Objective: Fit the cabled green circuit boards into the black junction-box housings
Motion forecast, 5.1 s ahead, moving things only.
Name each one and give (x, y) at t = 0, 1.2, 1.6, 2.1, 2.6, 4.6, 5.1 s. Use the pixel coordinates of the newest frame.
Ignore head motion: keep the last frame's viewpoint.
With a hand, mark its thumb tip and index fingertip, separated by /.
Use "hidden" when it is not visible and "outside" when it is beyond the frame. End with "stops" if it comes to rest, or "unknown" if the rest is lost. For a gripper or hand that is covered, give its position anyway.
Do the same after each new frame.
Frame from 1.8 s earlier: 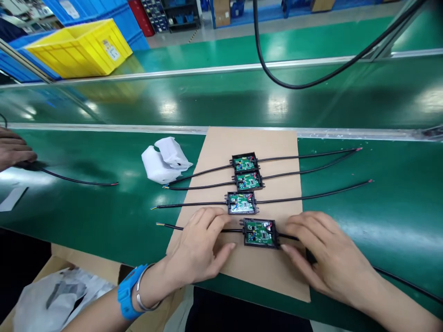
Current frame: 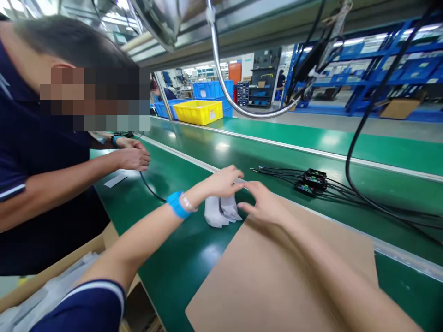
white foam wrapping sleeve: (230, 205) (264, 238) (299, 239) (266, 114) (206, 190) (182, 192) (117, 217)
white foam wrapping sleeve: (215, 212) (215, 212) (215, 212) (215, 212) hidden (174, 111) (161, 175)
black junction-box housing: hidden hidden (284, 275) (266, 243) (263, 241) (279, 296) (279, 296)
black junction-box housing: hidden hidden hidden outside (296, 321) stops
black junction-box housing: hidden hidden hidden hidden hidden (167, 201) (200, 200)
left hand: (247, 189)/(248, 178) (248, 215)/(245, 216) (296, 138)/(301, 141) outside (237, 262)/(235, 247) (202, 226)/(189, 203) (97, 206)/(102, 221)
right hand: (248, 201)/(246, 186) (280, 261)/(286, 226) (333, 295)/(336, 270) outside/(285, 316) (261, 240)/(268, 238) outside/(121, 8) (193, 194)/(194, 194)

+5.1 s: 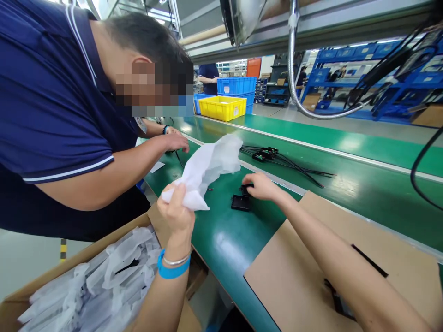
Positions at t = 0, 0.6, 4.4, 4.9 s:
white foam wrapping sleeve: (186, 196) (193, 216) hidden hidden
white foam wrapping sleeve: (211, 164) (207, 182) hidden hidden
black junction-box housing: (341, 301) (341, 301) hidden (359, 331)
black junction-box housing: (247, 189) (295, 185) (355, 249) (355, 249)
black junction-box housing: (241, 203) (274, 182) (357, 280) (357, 280)
left hand: (187, 183)/(184, 196) (199, 206)/(189, 220) unknown
right hand: (242, 183)/(241, 183) (272, 185)/(269, 185) unknown

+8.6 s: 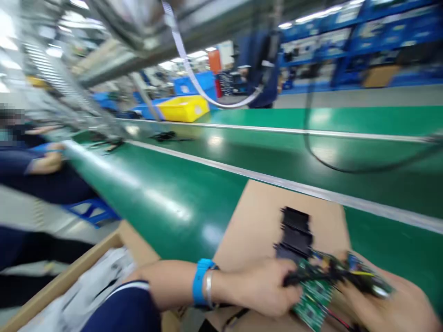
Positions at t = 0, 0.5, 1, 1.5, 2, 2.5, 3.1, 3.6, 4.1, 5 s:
green circuit board with black cables: (363, 275) (347, 268) (331, 262) (308, 225) (309, 218) (301, 220) (301, 217) (308, 218) (301, 216) (302, 221)
green circuit board with black cables: (318, 290) (314, 293) (309, 295) stops
green circuit board with black cables: (311, 312) (299, 317) (286, 322) hidden hidden hidden hidden hidden hidden hidden

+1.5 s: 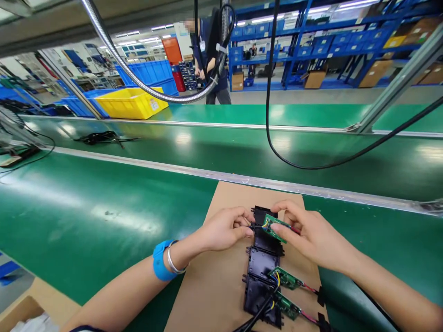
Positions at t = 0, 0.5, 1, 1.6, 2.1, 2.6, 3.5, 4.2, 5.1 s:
green circuit board with black cables: (276, 228) (275, 218) (269, 219) (268, 217) (275, 216) (268, 216) (270, 220) stops
left hand: (252, 233)/(255, 225) (252, 212)/(257, 211) (248, 214)/(255, 215) (257, 219)/(260, 213) (263, 225)/(265, 216) (275, 228)/(275, 208) (272, 227)/(276, 213) (272, 225)/(274, 214) (268, 222)/(275, 214)
right hand: (275, 225)/(274, 219) (273, 210)/(264, 211) (270, 213)/(266, 216) (271, 226)/(264, 217) (279, 222)/(272, 210) (272, 226)/(274, 212) (301, 226)/(298, 225) (288, 219)/(284, 223) (289, 221)/(292, 228)

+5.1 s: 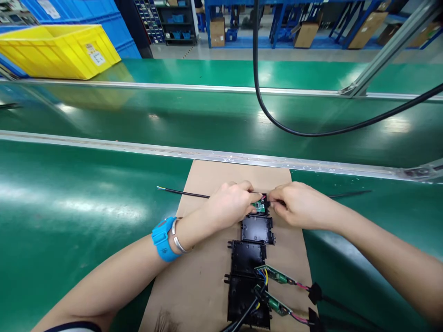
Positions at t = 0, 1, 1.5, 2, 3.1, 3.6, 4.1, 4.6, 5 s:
green circuit board with black cables: (258, 206) (258, 207) (257, 207) (250, 203) stops
green circuit board with black cables: (277, 275) (277, 275) (277, 275) (277, 275) (285, 266) (264, 228) (261, 222) (260, 227) (259, 227)
left hand: (254, 206)/(261, 196) (254, 202)/(251, 202) (251, 199)/(251, 204) (234, 197)/(240, 191) (260, 274)/(262, 253) (236, 227)/(241, 225) (231, 226)/(236, 234) (236, 227)/(242, 227) (238, 230)/(242, 235)
right hand: (277, 203)/(281, 210) (273, 206)/(269, 206) (277, 206)/(273, 211) (264, 205)/(256, 201) (295, 267)/(308, 286) (274, 226)/(259, 217) (275, 235)/(249, 231) (276, 241)/(250, 230) (277, 247)/(248, 231)

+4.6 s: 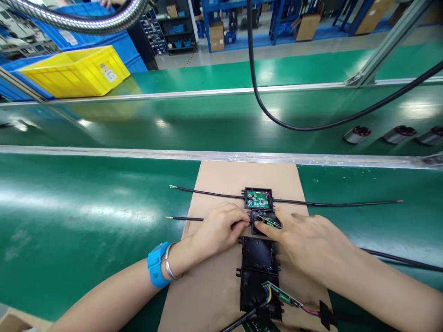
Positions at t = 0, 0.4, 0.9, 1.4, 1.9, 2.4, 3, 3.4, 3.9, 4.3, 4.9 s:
green circuit board with black cables: (269, 221) (267, 222) (267, 215) (270, 218) (261, 222) (254, 229) (253, 229) (259, 232) (260, 233) stops
left hand: (245, 222)/(251, 222) (246, 225)/(251, 230) (256, 230)/(259, 222) (259, 234)/(259, 220) (247, 235)/(250, 220) (256, 242)/(259, 213) (257, 241)/(259, 215) (258, 242)/(257, 221) (259, 244)/(261, 222) stops
right hand: (285, 235)/(258, 225) (286, 240)/(257, 226) (287, 231)/(263, 216) (276, 208)/(275, 215) (267, 214)/(266, 218) (259, 224)/(260, 218) (257, 223)/(259, 222) (278, 236)/(270, 211) (284, 240)/(277, 242) (273, 230)/(277, 250) (280, 238)/(274, 241)

